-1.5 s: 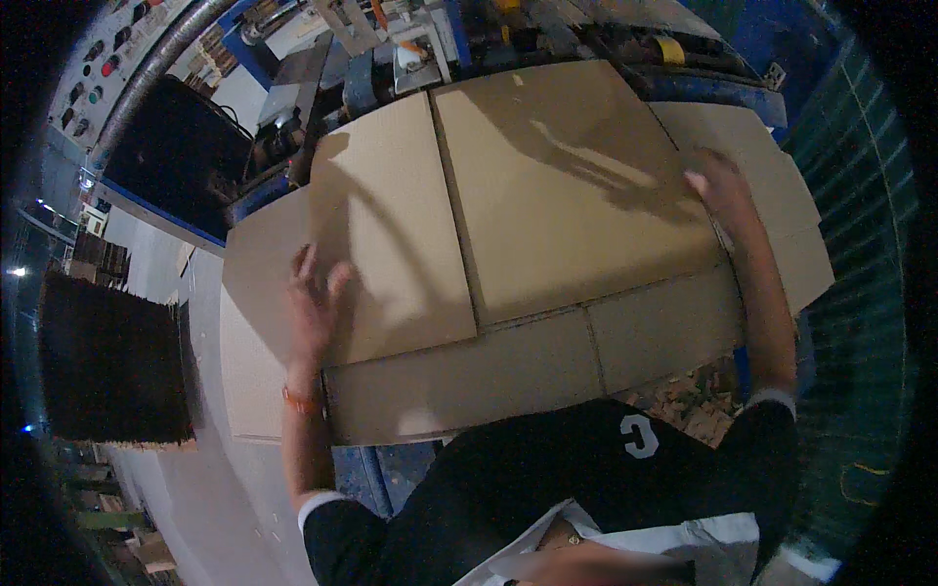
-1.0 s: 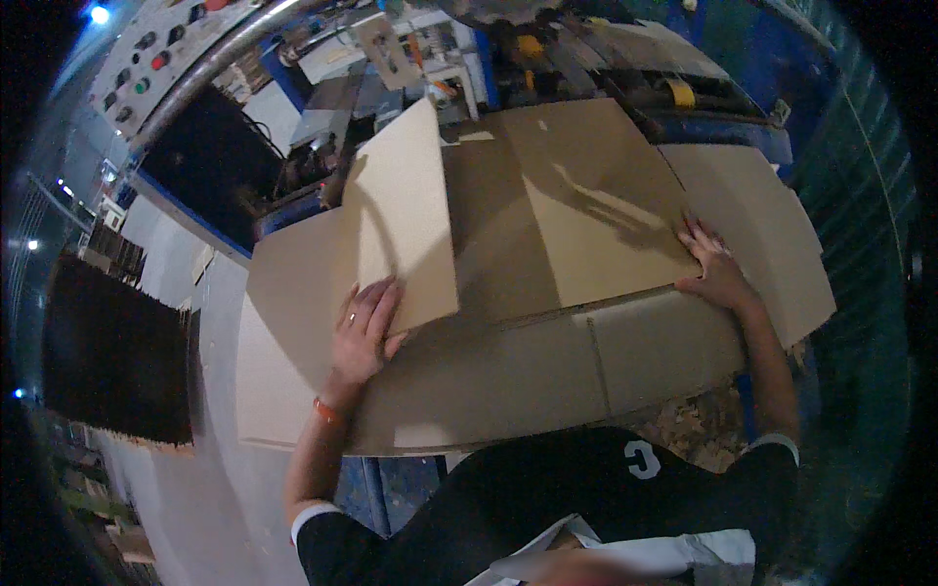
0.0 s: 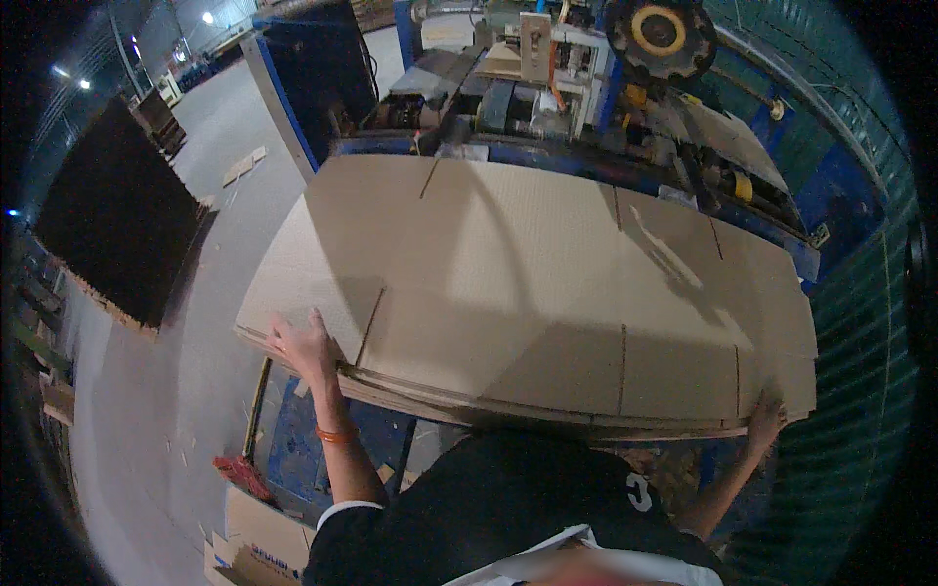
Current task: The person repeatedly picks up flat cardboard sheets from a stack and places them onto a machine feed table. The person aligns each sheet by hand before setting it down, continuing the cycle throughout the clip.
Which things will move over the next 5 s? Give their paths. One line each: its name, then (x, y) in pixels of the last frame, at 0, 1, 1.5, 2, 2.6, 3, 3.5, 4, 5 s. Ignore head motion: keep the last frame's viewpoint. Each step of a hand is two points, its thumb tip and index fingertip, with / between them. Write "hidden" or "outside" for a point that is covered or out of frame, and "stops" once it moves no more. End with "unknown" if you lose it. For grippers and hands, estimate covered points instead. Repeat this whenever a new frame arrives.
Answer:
brown cardboard sheet: (535, 293) (598, 320) (592, 306) (583, 206) (581, 119) hidden hidden hidden hidden
brown cardboard sheet: hidden hidden hidden (612, 303) (612, 303) (553, 287) (623, 324) (608, 315) (568, 300)
left hand: (312, 312)/(270, 316) (331, 342)/(329, 322) (413, 368)/(453, 343) (453, 230)/(462, 193) (296, 292)/(252, 298) (271, 302)/(237, 299) (281, 312)/(273, 292) (419, 369)/(450, 347) (389, 280)/(384, 259)
right hand: (758, 409)/(773, 388) (713, 451)/(722, 442) (667, 434)/(665, 406) (679, 306)/(684, 272) (760, 392)/(782, 386) (788, 398)/(794, 394) (773, 423)/(790, 411) (648, 441)/(646, 411) (546, 254)/(543, 268)

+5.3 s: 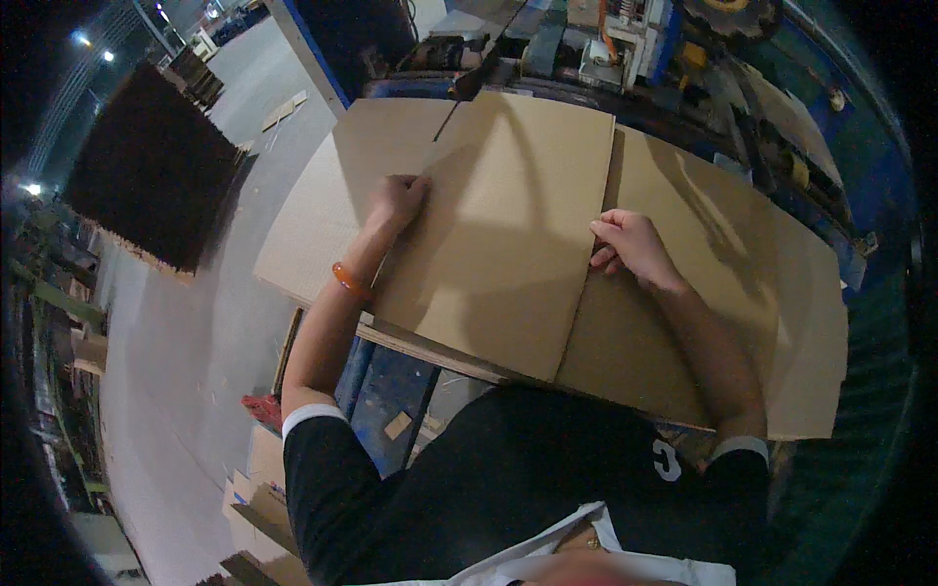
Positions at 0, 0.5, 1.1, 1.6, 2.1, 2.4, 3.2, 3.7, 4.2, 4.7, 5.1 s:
brown cardboard sheet: (572, 249) (579, 256) (589, 253) (500, 237) (549, 189) (570, 143) (604, 71) hidden hidden hidden hidden
brown cardboard sheet: hidden hidden hidden hidden (484, 261) (484, 261) (484, 261) (528, 263) (625, 305) (625, 285) (628, 254)
left hand: (425, 180)/(421, 186) (429, 176)/(424, 193) (436, 180)/(429, 185) (512, 366)/(525, 292) (475, 255)/(497, 213) (482, 195)/(501, 157) (427, 178)/(367, 160) (320, 256)/(289, 256) (280, 225)/(283, 217) (438, 321)/(467, 302) (439, 299)/(473, 272)
right hand: (594, 221)/(590, 229) (588, 221)/(590, 229) (593, 234)/(603, 235) (667, 383)/(679, 324) (696, 351)/(706, 294) (696, 295)/(710, 244) (755, 326)/(768, 294) (799, 406)/(811, 405) (839, 424)/(851, 417) (658, 437)/(660, 416) (681, 405)/(701, 352)

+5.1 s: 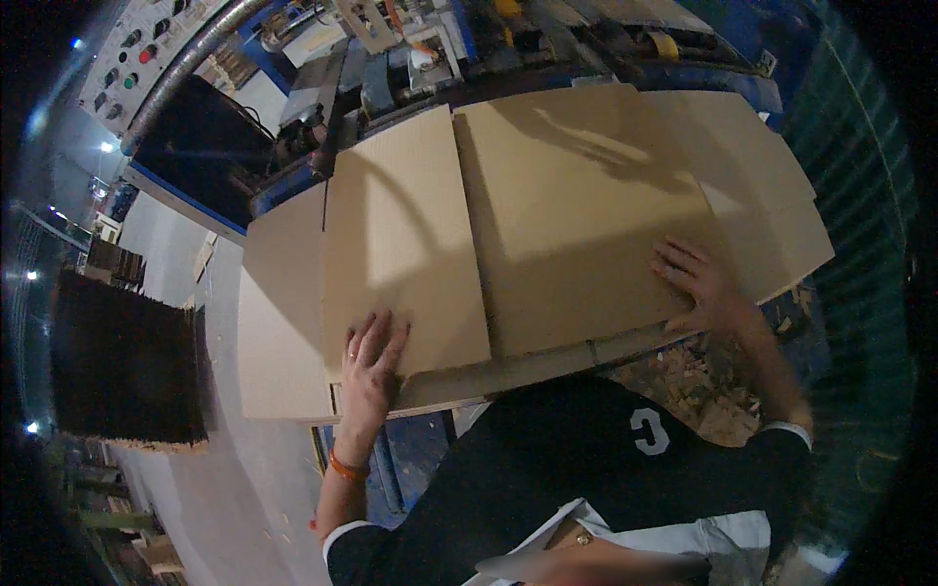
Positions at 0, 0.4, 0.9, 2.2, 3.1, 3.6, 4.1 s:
brown cardboard sheet: (513, 234) (477, 140) (407, 94) hidden hidden hidden hidden
brown cardboard sheet: hidden (516, 274) (516, 274) (462, 223) (523, 256) (510, 165) (496, 99)
left hand: (394, 360)/(406, 322) (384, 236)/(386, 197) (339, 277)/(287, 273) (192, 337)/(154, 349) (408, 384)/(424, 349) (381, 285)/(380, 232) (370, 201)/(347, 163)
right hand: (668, 323)/(656, 266) (632, 196)/(617, 149) (640, 223)/(622, 186) (814, 219)/(815, 212) (666, 355)/(651, 331) (622, 247)/(609, 186) (592, 164)/(594, 128)

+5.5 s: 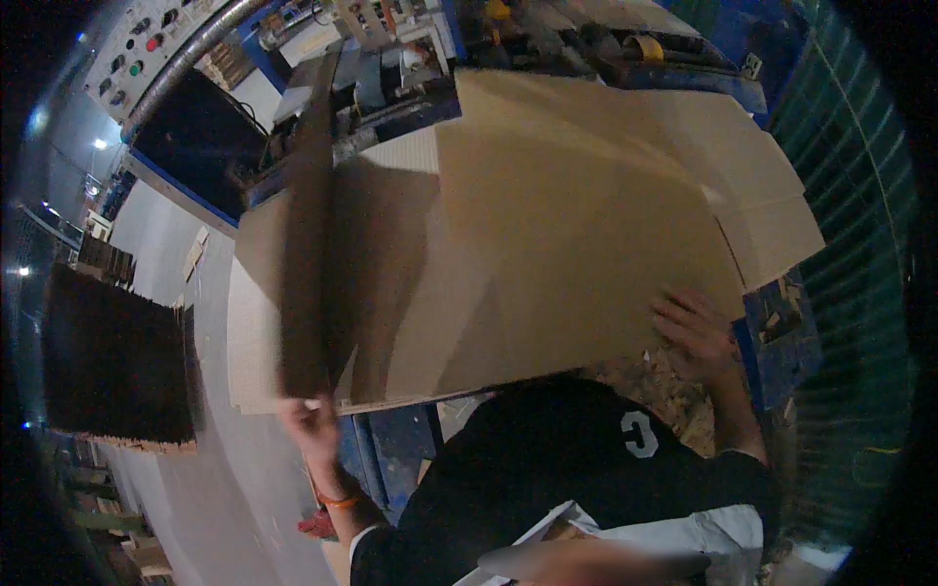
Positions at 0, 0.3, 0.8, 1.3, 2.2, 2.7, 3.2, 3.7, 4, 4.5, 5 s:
brown cardboard sheet: (520, 242) (515, 239) (533, 238) (515, 231) (511, 215) (476, 137) (438, 62) hidden hidden hidden hidden
brown cardboard sheet: hidden hidden hidden hidden hidden (493, 239) (493, 239) (428, 267) (443, 243) (512, 238) (501, 225)
left hand: (317, 385)/(298, 360) (399, 366)/(418, 332) (332, 294)/(323, 268) (317, 228)/(315, 233) (429, 364)/(400, 292) (393, 235)/(367, 181) (272, 344)/(230, 364) (262, 364)/(243, 378) (237, 383)/(241, 372) (361, 367)/(360, 336) (401, 352)/(422, 318)
right hand: (679, 332)/(667, 319) (662, 332)/(640, 314) (704, 173)/(702, 172) (675, 148)/(679, 150) (675, 307)/(681, 236) (625, 187)/(627, 148) (759, 246)/(772, 228) (783, 234)/(789, 224) (812, 197)/(812, 188) (675, 332)/(666, 318) (669, 303)/(650, 283)

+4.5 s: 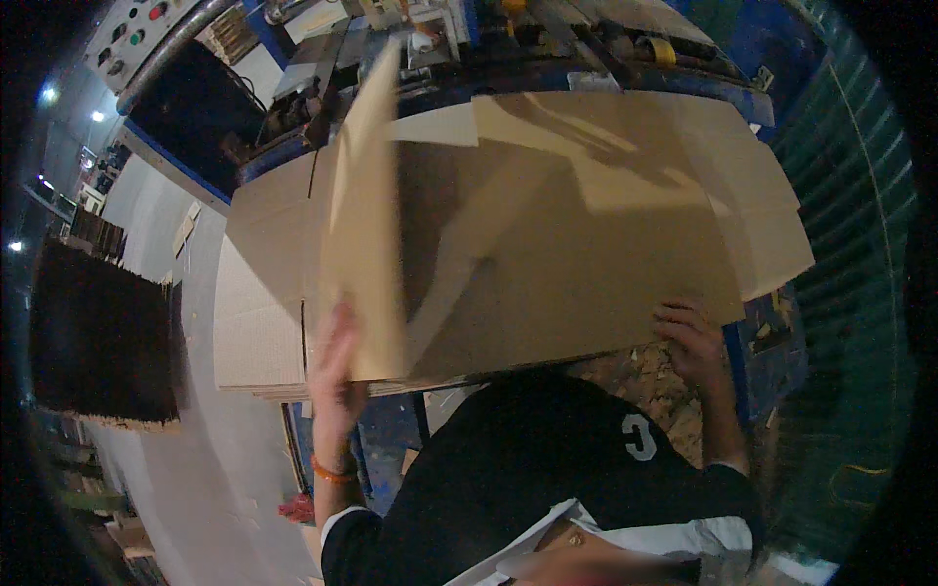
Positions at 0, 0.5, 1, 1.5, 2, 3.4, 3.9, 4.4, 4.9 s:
brown cardboard sheet: (520, 234) (508, 219) (464, 121) (415, 47) hidden hidden hidden hidden hidden
brown cardboard sheet: hidden hidden (496, 250) (496, 250) (457, 231) (506, 244) (507, 196) (499, 167) (466, 115)
left hand: (351, 357)/(352, 325) (393, 342)/(417, 308) (372, 201)/(388, 164) (265, 319)/(225, 345) (288, 342)/(254, 350) (377, 364)/(402, 328) (373, 330)/(394, 287) (371, 269)/(382, 222) (376, 154)/(379, 124)
right hand: (671, 338)/(664, 323) (666, 308)/(650, 287) (636, 175)/(625, 149) (751, 239)/(767, 221) (759, 245)/(772, 234) (636, 355)/(616, 329) (628, 296)/(621, 238) (618, 254)/(615, 198) (593, 156)/(587, 124)

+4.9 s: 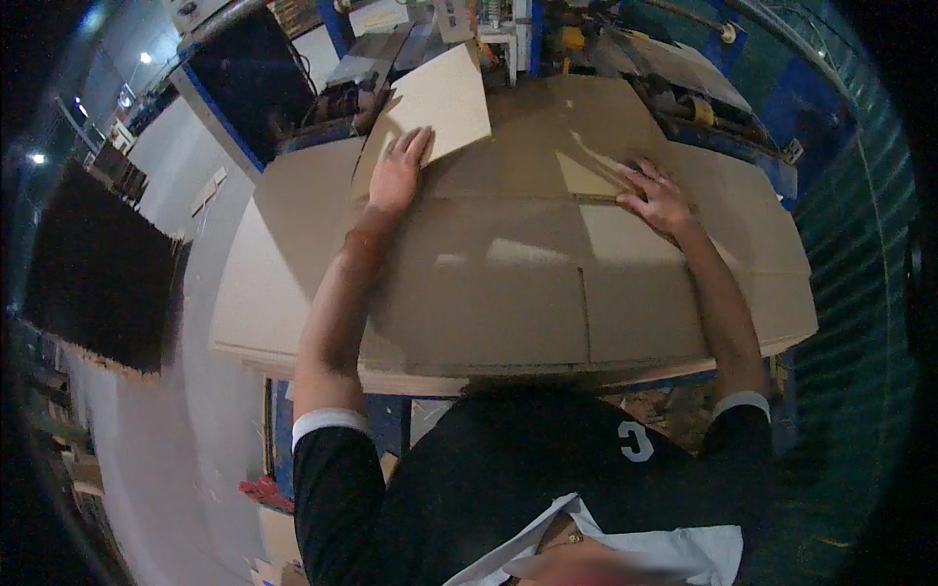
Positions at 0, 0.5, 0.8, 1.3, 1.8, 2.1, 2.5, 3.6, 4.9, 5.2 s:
brown cardboard sheet: (513, 139) (503, 129) (477, 89) hidden hidden hidden hidden hidden hidden hidden
brown cardboard sheet: (520, 264) (520, 264) (520, 264) (478, 242) (514, 230) (539, 275) (542, 253) (545, 77) hidden hidden
brown cardboard sheet: hidden hidden hidden hidden hidden hidden hidden (553, 238) (530, 264) (537, 269)
left hand: (420, 158)/(429, 130) (437, 161)/(419, 133) (334, 239)/(278, 239) (262, 289)/(227, 291) (196, 270)/(184, 271) (280, 322)/(275, 302) (411, 346)/(436, 314) (290, 261)/(249, 243) (242, 318)/(237, 303) (394, 356)/(427, 326)
right hand: (622, 201)/(622, 169) (604, 178)/(610, 154) (661, 226)/(666, 195) (770, 296)/(781, 289) (809, 289)/(809, 285) (752, 365)/(766, 348) (639, 383)/(629, 354) (738, 285)/(765, 271) (718, 372)/(722, 348) (648, 390)/(636, 380)

